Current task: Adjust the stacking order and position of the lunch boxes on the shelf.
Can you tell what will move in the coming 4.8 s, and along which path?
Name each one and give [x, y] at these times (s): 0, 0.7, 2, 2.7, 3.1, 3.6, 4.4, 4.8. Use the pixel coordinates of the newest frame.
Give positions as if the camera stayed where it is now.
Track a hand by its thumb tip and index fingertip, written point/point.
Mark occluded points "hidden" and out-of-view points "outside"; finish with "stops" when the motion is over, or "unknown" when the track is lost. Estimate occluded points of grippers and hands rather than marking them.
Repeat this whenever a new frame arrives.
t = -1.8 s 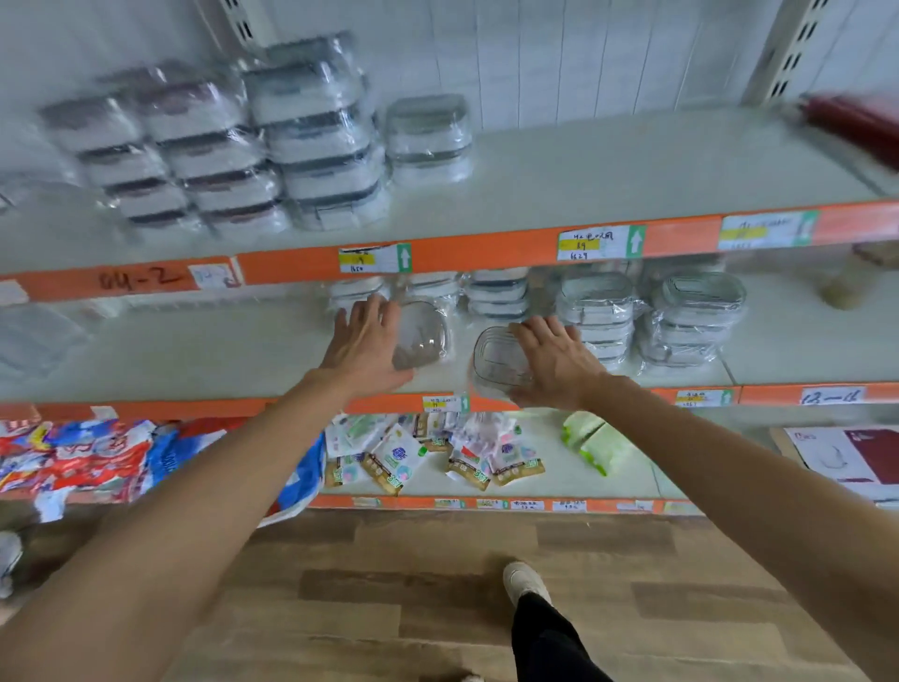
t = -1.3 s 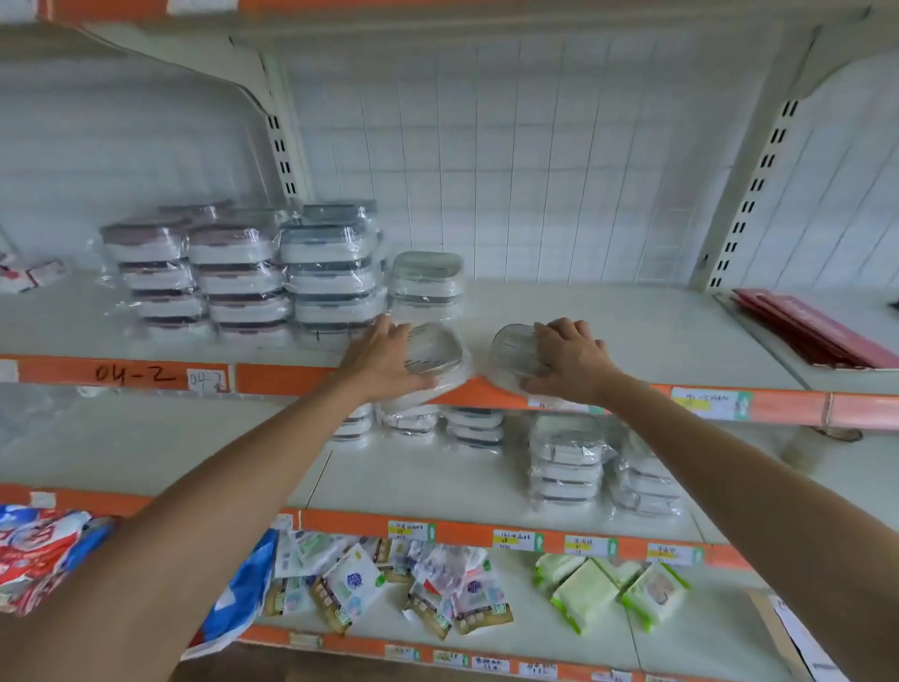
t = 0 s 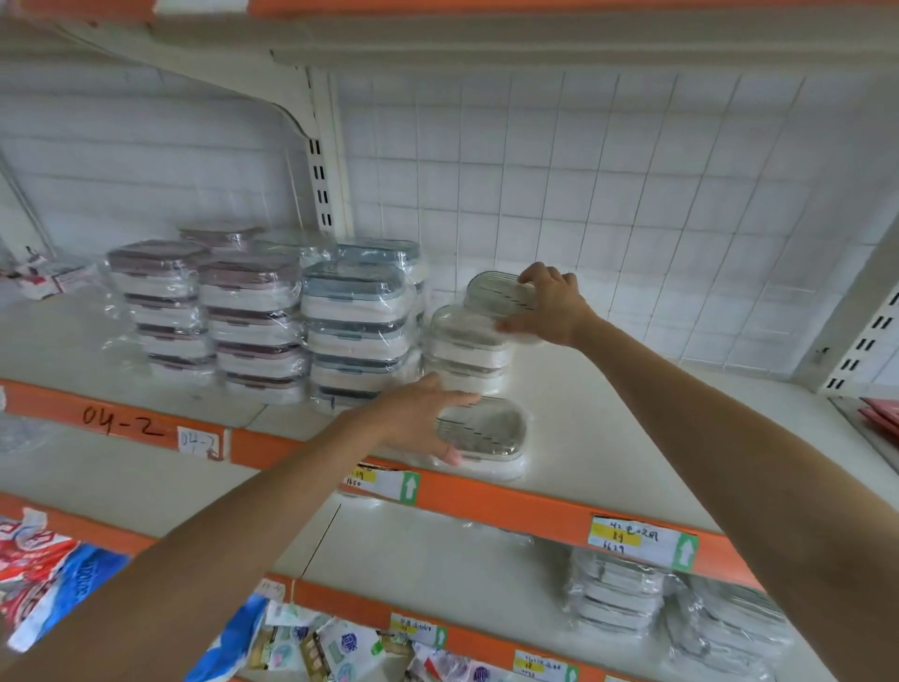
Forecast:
wrapped lunch box with gray-green lid: [480, 435] [474, 435] [465, 276] [471, 281] stops
wrapped lunch box with gray-green lid: [503, 301] [468, 308] [468, 319] stops
left hand: [459, 461]/[484, 387] [454, 459]/[479, 385] [442, 390]/[455, 365] [447, 448]/[443, 435] [489, 492]/[475, 476] [513, 673]/[524, 632] [563, 642]/[566, 619] [559, 646]/[563, 624]
right hand: [494, 325]/[519, 279] [488, 334]/[493, 302] [458, 284]/[459, 256] [495, 393]/[483, 375] [533, 459]/[521, 440] [604, 680]/[585, 651] [652, 588]/[658, 539] [627, 658]/[625, 597]

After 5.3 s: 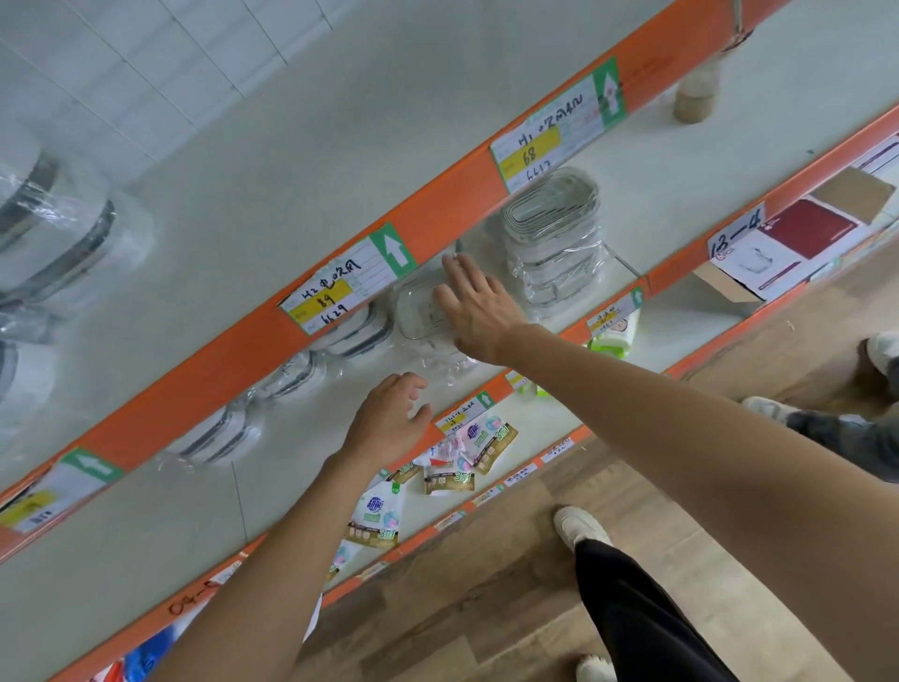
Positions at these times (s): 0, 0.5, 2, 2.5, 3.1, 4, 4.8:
wrapped lunch box with gray-green lid: [433, 307] [475, 344] [489, 473] [262, 291] [179, 205] outside [238, 171]
wrapped lunch box with gray-green lid: [450, 319] [450, 319] [323, 437] [102, 396] [90, 334] [119, 344] [86, 320]
left hand: [427, 402]/[425, 381] [418, 373]/[407, 351] [374, 479]/[279, 406] [163, 427]/[37, 316] [125, 364]/[25, 323] [78, 369]/outside [71, 355]/[27, 326]
right hand: [463, 325]/[445, 284] [490, 379]/[484, 296] [531, 504]/[489, 384] [335, 342]/[274, 157] [195, 230]/[196, 124] [38, 332]/outside [191, 199]/[246, 120]

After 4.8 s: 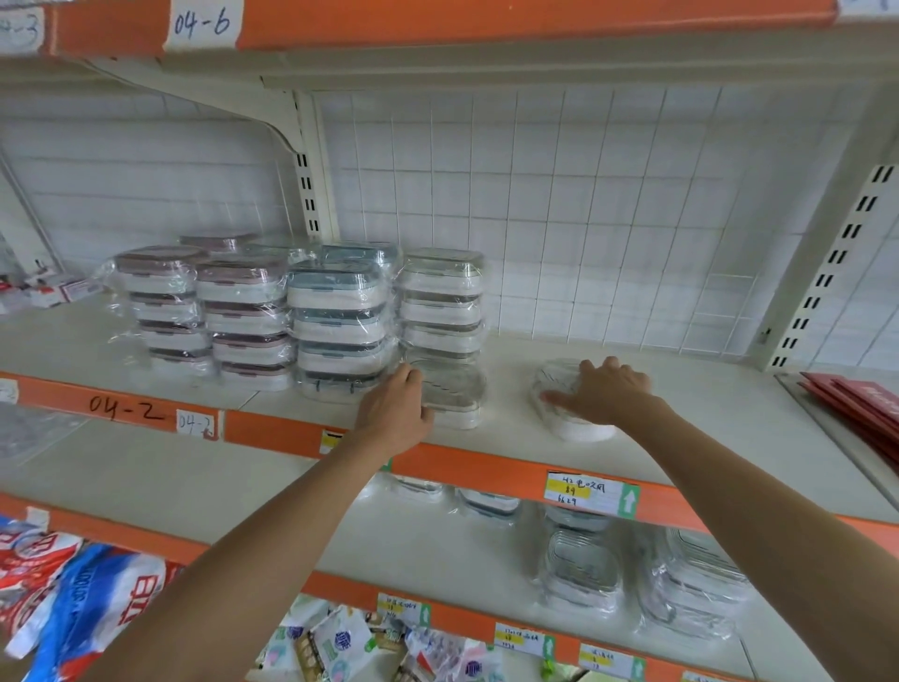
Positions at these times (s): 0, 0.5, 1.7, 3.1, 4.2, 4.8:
wrapped lunch box with gray-green lid: [576, 398] [539, 401] [437, 362] [440, 372] stops
wrapped lunch box with gray-green lid: [583, 565] [583, 565] [583, 565] hidden [574, 565] [562, 597]
left hand: [427, 400]/[420, 372] [423, 404]/[419, 369] [404, 400]/[390, 384] [498, 575]/[506, 553] [516, 606]/[520, 583] [523, 601]/[526, 554]
right hand: [544, 390]/[587, 374] [554, 425]/[529, 367] [449, 399]/[450, 338] [579, 636]/[573, 588] [589, 584]/[590, 545] [558, 634]/[584, 575]

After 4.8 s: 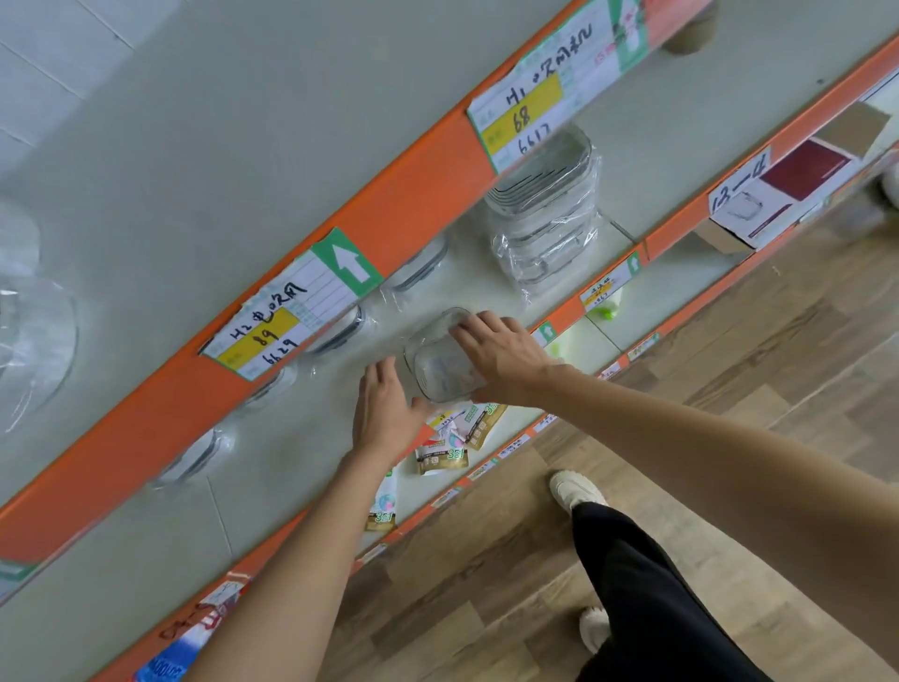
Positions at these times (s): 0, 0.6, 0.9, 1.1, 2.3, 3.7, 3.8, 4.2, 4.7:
wrapped lunch box with gray-green lid: [447, 359] [540, 370] [503, 410] [448, 457] outside outside stops
wrapped lunch box with gray-green lid: hidden [454, 342] [413, 404] [359, 464] outside outside outside outside outside
left hand: [420, 397]/[390, 355] [466, 374]/[432, 309] [426, 442]/[378, 377] [383, 511]/[313, 442] outside outside outside outside [160, 440]/[162, 396]
right hand: [467, 392]/[449, 320] [545, 403]/[545, 323] [512, 443]/[505, 359] [468, 495]/[440, 400] outside outside outside outside [369, 381]/[327, 297]

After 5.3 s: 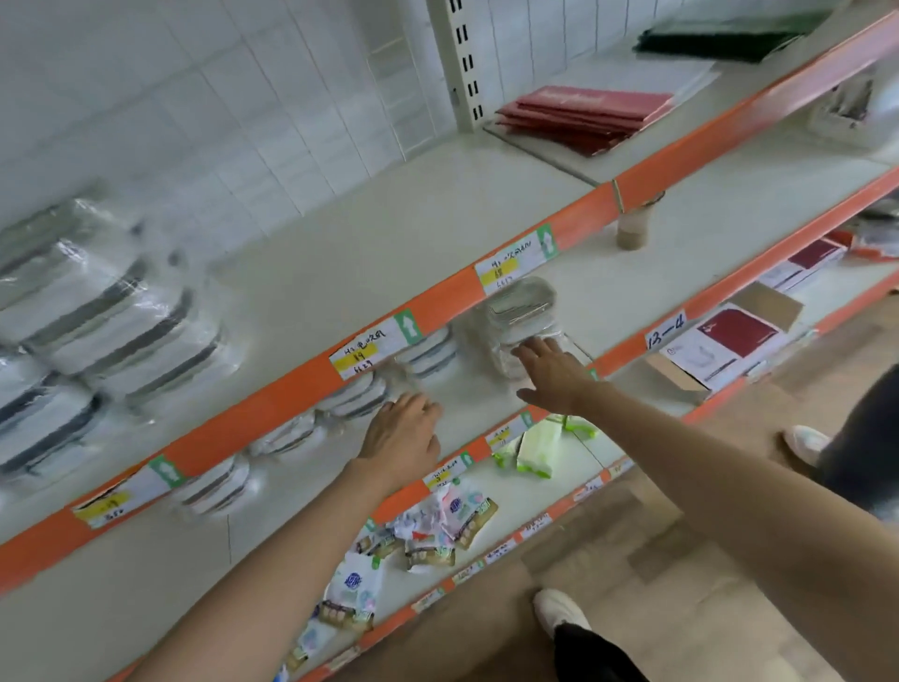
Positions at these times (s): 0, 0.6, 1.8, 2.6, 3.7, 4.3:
wrapped lunch box with gray-green lid: [520, 307] [517, 314] [529, 352] [559, 371] [392, 298] [389, 216]
wrapped lunch box with gray-green lid: [523, 333] hidden hidden [511, 342] [282, 456] [317, 287]
left hand: [435, 426]/[440, 403] [497, 384]/[497, 369] [499, 363]/[486, 320] [518, 369]/[502, 320] [281, 530]/[249, 428] [309, 322]/[293, 272]
right hand: [518, 389]/[513, 345] [540, 323]/[530, 279] [540, 373]/[549, 318] [556, 399]/[581, 350] [411, 357]/[409, 249] [405, 238]/[399, 204]

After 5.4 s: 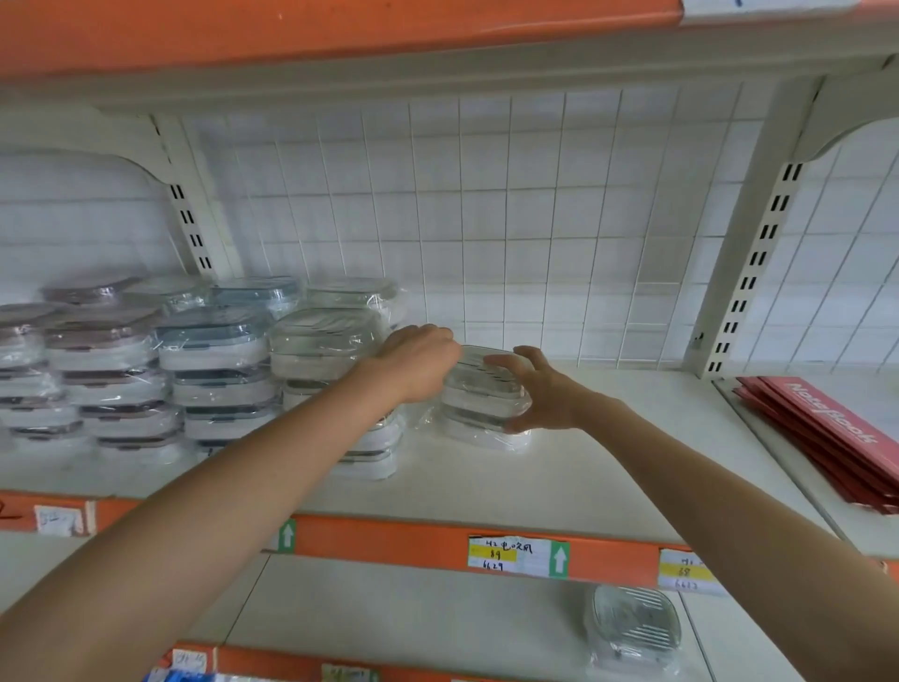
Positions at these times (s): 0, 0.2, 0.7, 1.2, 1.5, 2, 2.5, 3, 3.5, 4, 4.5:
wrapped lunch box with gray-green lid: [486, 423] [470, 411] stops
wrapped lunch box with gray-green lid: [485, 380] [468, 369] stops
wrapped lunch box with gray-green lid: [635, 620] [635, 620] [635, 620] [635, 620] [635, 620] [635, 620] [633, 618] [596, 629] outside outside outside
wrapped lunch box with gray-green lid: [634, 657] [634, 657] [634, 657] [634, 657] hidden hidden hidden hidden [614, 645] [608, 647] [533, 677]
left hand: [424, 357]/[448, 354] [407, 333]/[429, 333] [436, 380]/[445, 379] [520, 479]/[515, 471] [582, 567]/[575, 552] outside/[624, 670] outside/[595, 671] [580, 668]/[579, 650] outside/[603, 613] [603, 681]/[601, 609] outside/[514, 632]
right hand: [505, 428]/[488, 357] [491, 414]/[470, 348] [482, 403]/[472, 339] [557, 464]/[552, 444] [614, 575]/[618, 576] outside/[661, 668] [646, 656]/[663, 605] [616, 658]/[629, 590] outside outside outside

